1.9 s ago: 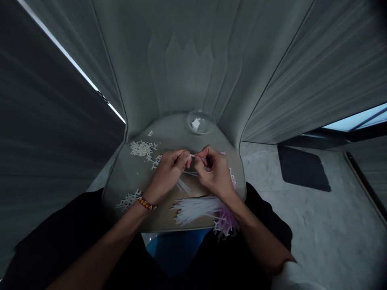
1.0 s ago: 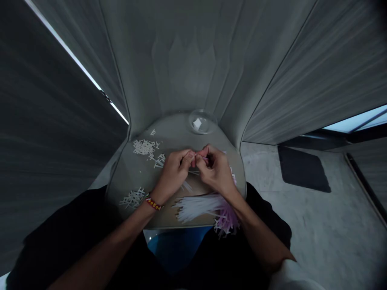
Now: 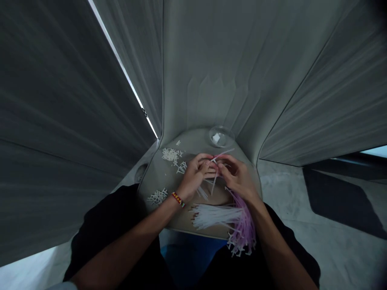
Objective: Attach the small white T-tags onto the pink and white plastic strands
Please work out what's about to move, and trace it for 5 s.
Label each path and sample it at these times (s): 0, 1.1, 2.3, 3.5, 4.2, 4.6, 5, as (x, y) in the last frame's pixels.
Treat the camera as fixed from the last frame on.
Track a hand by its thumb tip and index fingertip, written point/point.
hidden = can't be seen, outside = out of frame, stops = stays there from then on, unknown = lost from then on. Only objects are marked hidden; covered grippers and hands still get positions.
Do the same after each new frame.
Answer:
pink and white plastic strand: (215, 161) (219, 166) (231, 163) (231, 162) (234, 160) (235, 160) (233, 164)
small white T-tag: hidden hidden (205, 148) (216, 140) (217, 145) (218, 148) (218, 151)
left hand: (214, 159)/(214, 158) (206, 156)/(209, 153) (206, 145)/(206, 144) (217, 139)/(215, 137) (217, 132)/(217, 133) (220, 131)/(220, 133) (221, 152)/(217, 148)
right hand: (218, 165)/(214, 159) (219, 166)/(212, 161) (230, 157)/(224, 156) (228, 158)/(222, 156) (230, 157)/(224, 155) (230, 157)/(224, 155) (227, 159)/(221, 159)

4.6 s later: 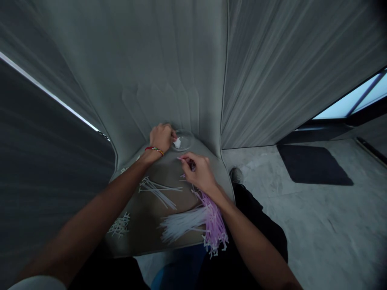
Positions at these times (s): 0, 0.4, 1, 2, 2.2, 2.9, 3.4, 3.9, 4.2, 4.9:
pink and white plastic strand: (189, 164) (186, 169) (181, 175) (182, 177) stops
small white T-tag: (165, 157) (166, 160) (166, 171) (169, 174) stops
left hand: (176, 138)/(176, 139) (167, 162)/(166, 158) (166, 172)/(166, 169) (170, 174)/(168, 172) stops
right hand: (183, 162)/(178, 161) (179, 165)/(174, 167) (172, 173)/(170, 175) (174, 176)/(172, 178) (174, 176)/(172, 179) (174, 177)/(173, 181) (173, 177)/(173, 182) (173, 177)/(174, 183) (172, 176)/(171, 179) (173, 176)/(171, 179)

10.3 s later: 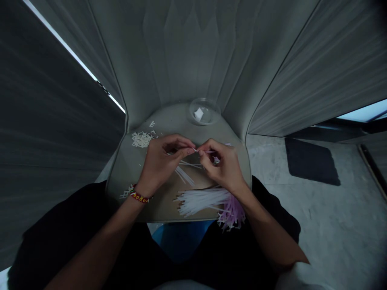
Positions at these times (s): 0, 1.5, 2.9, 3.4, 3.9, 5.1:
pink and white plastic strand: (212, 157) (208, 156) (205, 159) (200, 163) stops
small white T-tag: (196, 151) (196, 149) (191, 154) (185, 163) stops
left hand: (196, 149)/(196, 148) (194, 149)/(193, 149) (194, 153)/(194, 147) (188, 164)/(192, 156) (190, 171)/(194, 156) (191, 169)/(191, 161)
right hand: (200, 153)/(198, 156) (198, 153)/(197, 157) (194, 157)/(192, 160) (189, 164)/(186, 167) (189, 166)/(187, 170) (189, 167)/(188, 172)

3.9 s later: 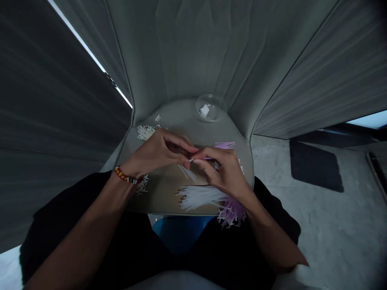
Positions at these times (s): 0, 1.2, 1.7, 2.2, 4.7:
pink and white plastic strand: (205, 160) (205, 160) (208, 159) (207, 156) (197, 137)
small white T-tag: (190, 160) (192, 159) (192, 156) (200, 150) hidden
left hand: (194, 165)/(198, 151) (195, 163)/(195, 156) (195, 156)/(200, 137) (194, 140)/(193, 141) unknown
right hand: (194, 160)/(191, 164) (194, 162)/(192, 166) (197, 155)/(193, 156) (202, 150)/(198, 149) (211, 142)/(208, 148)

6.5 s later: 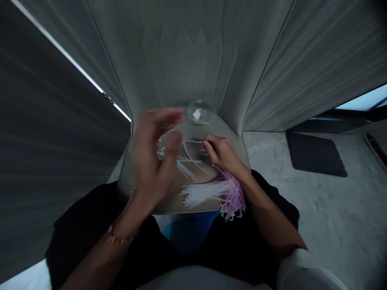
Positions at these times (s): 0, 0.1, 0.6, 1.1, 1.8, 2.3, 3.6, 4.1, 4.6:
pink and white plastic strand: (193, 143) (196, 145) (194, 147) (194, 150) (192, 153) (194, 152) stops
left hand: (187, 135)/(189, 121) (192, 143)/(198, 136) (193, 147)/(195, 147) (191, 148)/(195, 148) (190, 151)/(195, 152) (191, 152)/(192, 158) stops
right hand: (203, 145)/(203, 151) (203, 146)/(202, 152) (199, 150)/(198, 155) (198, 151)/(196, 157) (197, 154)/(197, 161) (198, 152)/(199, 159) (199, 149)/(195, 155) (199, 151)/(197, 157) (197, 150)/(200, 160)

